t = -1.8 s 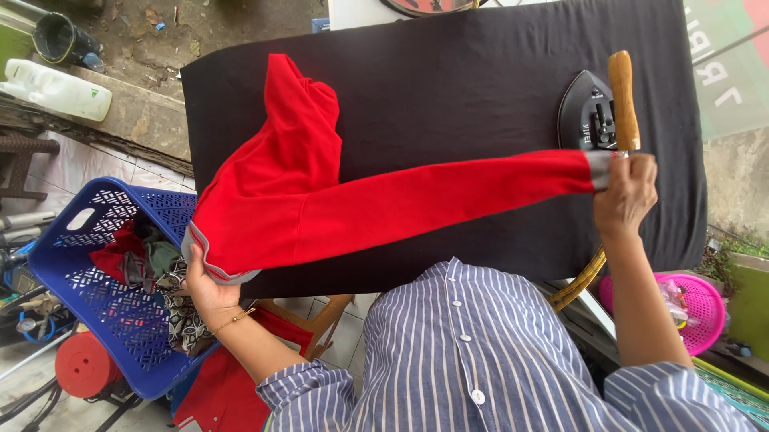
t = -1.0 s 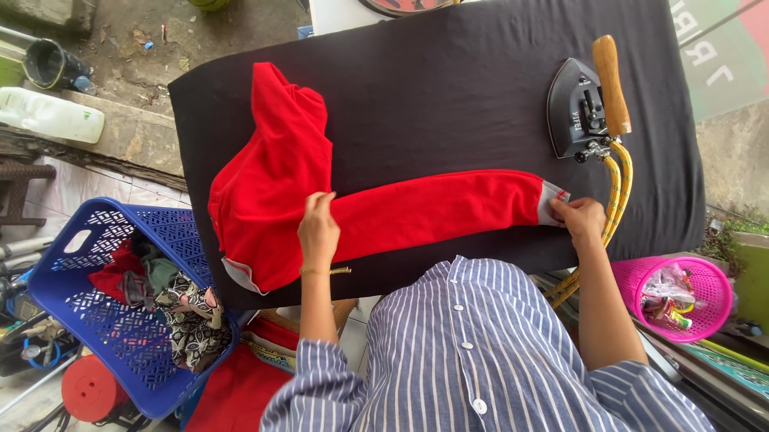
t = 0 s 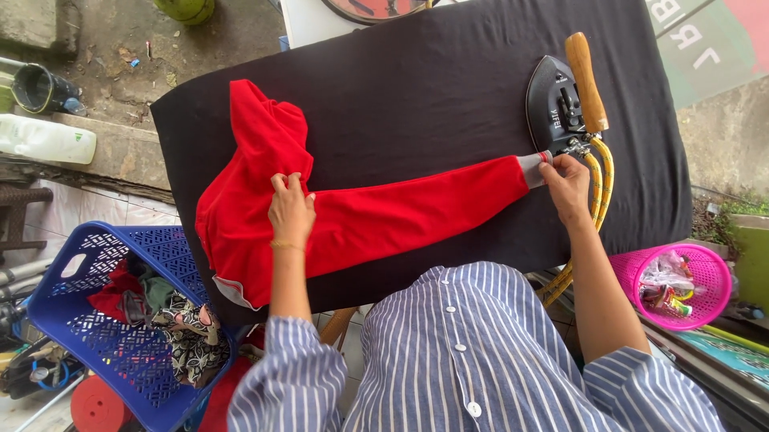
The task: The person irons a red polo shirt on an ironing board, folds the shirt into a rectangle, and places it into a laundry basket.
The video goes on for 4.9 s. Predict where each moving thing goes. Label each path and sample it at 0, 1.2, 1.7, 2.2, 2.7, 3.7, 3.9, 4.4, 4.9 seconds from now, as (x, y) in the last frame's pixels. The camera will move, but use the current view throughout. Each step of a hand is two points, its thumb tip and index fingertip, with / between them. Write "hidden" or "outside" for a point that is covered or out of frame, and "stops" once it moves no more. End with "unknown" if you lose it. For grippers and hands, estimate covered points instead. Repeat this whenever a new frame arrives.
red long-sleeved polo shirt: (276, 210) (296, 216) stops
black steam iron with wooden handle: (562, 104) (562, 104) (562, 104) (562, 104) (576, 110) (424, 221) (373, 228) (363, 219) (350, 263)
left hand: (315, 201)/(304, 183) (407, 255)/(415, 242) (387, 233)/(388, 221) (346, 201)/(340, 192) (395, 254)/(364, 230) (388, 264)/(355, 244) (383, 273)/(351, 255) (341, 288)/(333, 280) (311, 289)/(317, 293)
right hand: (540, 164)/(541, 168) (535, 188)/(520, 169) (543, 199)/(541, 192) (507, 161)/(511, 146) (585, 84)/(598, 81) (410, 229)/(411, 209) (360, 238)/(356, 219) (349, 221)/(350, 204) (344, 284)/(341, 272)

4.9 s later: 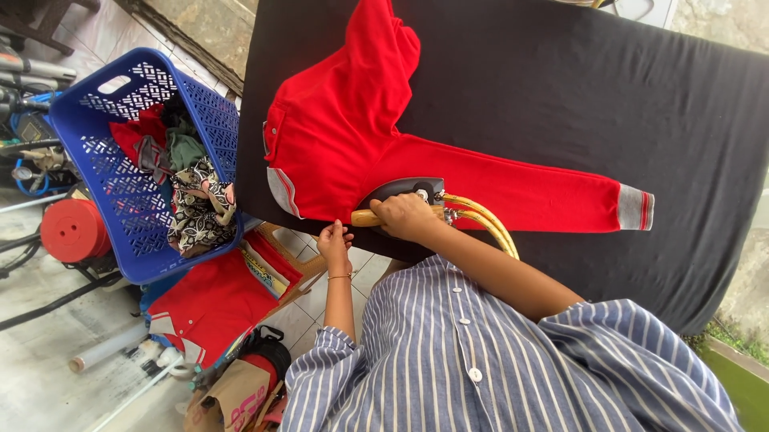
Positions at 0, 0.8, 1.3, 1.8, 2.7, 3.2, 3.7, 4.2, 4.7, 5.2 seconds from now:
red long-sleeved polo shirt: (354, 142) (357, 141) (356, 141) (363, 146) (456, 153) (547, 145) (446, 204) (420, 183) (436, 208) (439, 202)
black steam iron with wooden handle: (402, 209) (553, 210) (625, 230) (685, 238) stops
left hand: (336, 217)/(339, 223) (354, 204)/(355, 212) (351, 206)/(351, 211) (366, 205)/(365, 215) (465, 263)/(461, 264) (431, 196)/(438, 190) (352, 178)/(354, 151) (272, 158)/(272, 144) (413, 171)/(425, 160) (437, 193)/(444, 199)
right hand: (384, 226)/(385, 214) (552, 195)/(568, 188) (641, 217)/(660, 212) (695, 206)/(745, 185) (424, 158)/(417, 159) (586, 214)/(590, 217) (454, 293)/(446, 285) (554, 165)/(554, 170) (489, 227)/(484, 216) (498, 209)/(492, 193)

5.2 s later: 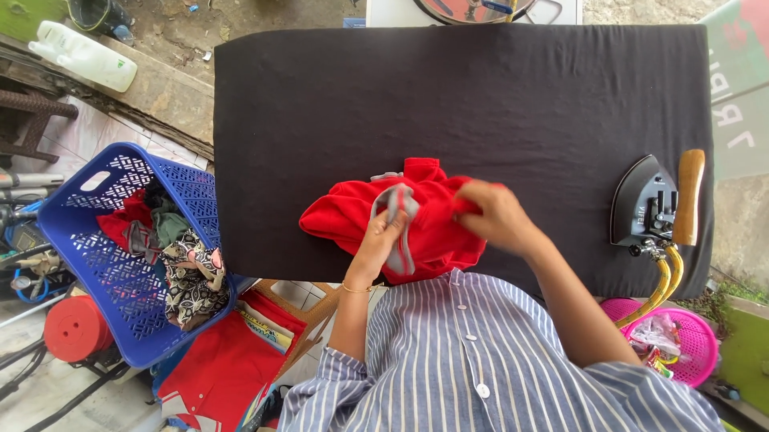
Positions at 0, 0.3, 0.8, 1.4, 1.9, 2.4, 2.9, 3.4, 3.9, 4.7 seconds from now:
red long-sleeved polo shirt: (408, 224) (401, 224) (362, 244) (376, 241) (379, 178) (377, 169) (375, 191) (389, 186) (378, 191) (368, 176)
left hand: (404, 216)/(413, 220) (415, 220)/(417, 212) (318, 215)/(332, 209) (203, 205)/(205, 186) (243, 128)/(223, 117) (364, 217)/(357, 198) (337, 186)/(321, 175) (358, 136)/(360, 121) (329, 110)/(327, 108) (389, 202)/(391, 187)
right hand: (464, 219)/(455, 205) (450, 212)/(449, 204) (390, 249)/(396, 242) (515, 293)/(520, 271) (626, 184)/(629, 150) (540, 213)/(547, 191) (595, 197)/(592, 180) (616, 225)/(616, 219) (595, 213)/(595, 196) (590, 224)/(591, 218)

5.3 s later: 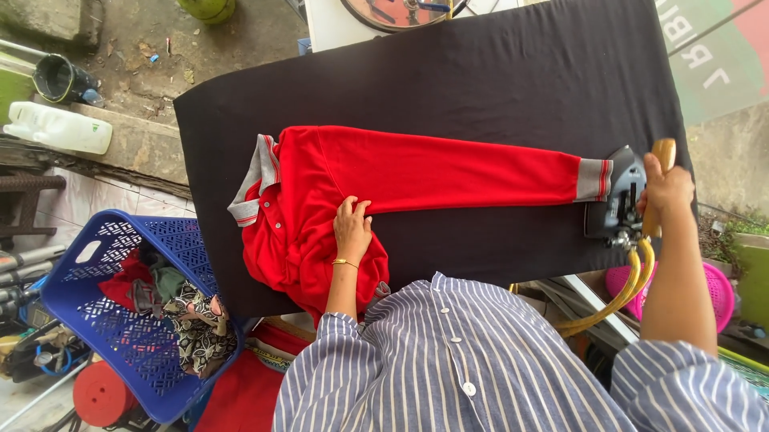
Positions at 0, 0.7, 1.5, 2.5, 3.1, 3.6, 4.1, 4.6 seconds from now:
black steam iron with wooden handle: (627, 194) (442, 205) (355, 150) (496, 174) (551, 178) (587, 138) (566, 94) (566, 94)
left hand: (368, 218)/(367, 202) (347, 217)/(345, 203) (351, 219)/(348, 210) (347, 219)/(345, 211) (347, 218)/(345, 212) (356, 220)/(344, 212) (352, 221)/(349, 221) (404, 219)/(388, 189)
right hand: (647, 151)/(649, 183) (418, 193)/(445, 191) (324, 142)/(347, 133) (476, 152)/(500, 152) (538, 152)/(562, 151) (582, 106)/(607, 110) (553, 63)/(584, 29) (432, 199)/(435, 194)

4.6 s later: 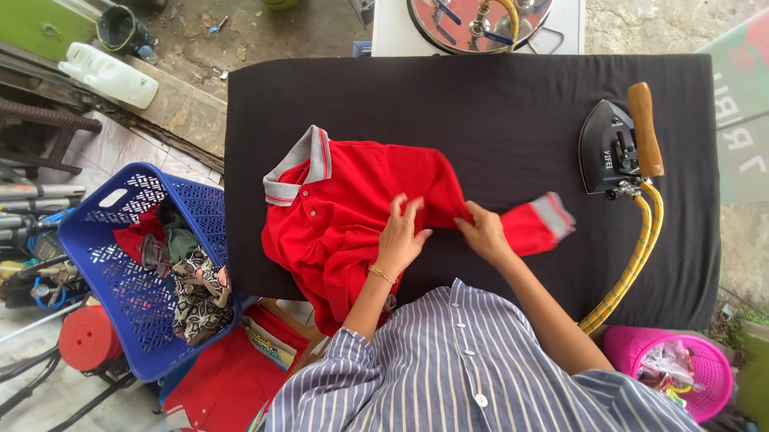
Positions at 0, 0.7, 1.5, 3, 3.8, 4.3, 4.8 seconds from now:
red long-sleeved polo shirt: (354, 216) (335, 216) (371, 219) (420, 174) (433, 198) (445, 186) (433, 182)
left hand: (430, 235)/(421, 203) (349, 162)/(331, 133) (308, 192)/(284, 163) (304, 270)/(305, 267) (292, 206)/(294, 205) (336, 115)/(324, 88) (292, 87)/(290, 82)
right hand: (459, 221)/(463, 217) (380, 264)/(383, 248) (442, 257)/(459, 257) (490, 187)/(487, 186) (530, 198)/(530, 187) (542, 119)/(561, 102) (578, 91)/(578, 84)

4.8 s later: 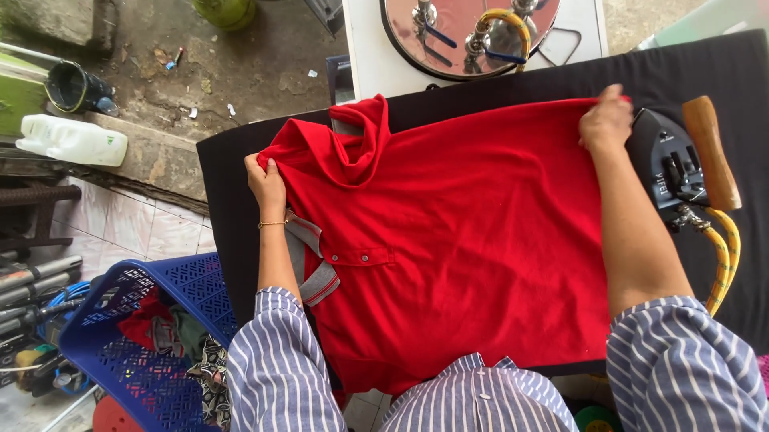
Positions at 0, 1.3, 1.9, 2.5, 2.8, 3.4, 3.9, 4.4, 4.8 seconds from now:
red long-sleeved polo shirt: (451, 240) (450, 235) (453, 230) (466, 227) (465, 229) (460, 236) (459, 233) (448, 247) (451, 243)
black steam iron with wooden handle: (675, 162) (675, 162) (675, 162) (675, 162) (675, 162) (675, 162) (662, 167) (639, 205) (417, 212)
left hand: (268, 159)/(264, 154) (281, 163)/(280, 163) (273, 148)/(272, 147) (272, 206)/(261, 209) (316, 312)/(309, 310) (310, 332)/(311, 336) (309, 340)/(312, 340) (317, 268)/(277, 258) (285, 194)/(275, 189)
right hand: (604, 107)/(604, 99) (314, 229)/(318, 215) (631, 92)/(620, 82) (604, 293)/(628, 272) (633, 299)/(648, 300) (664, 303)/(675, 290) (671, 126)/(684, 149) (641, 183)/(669, 189) (416, 209)/(427, 196)

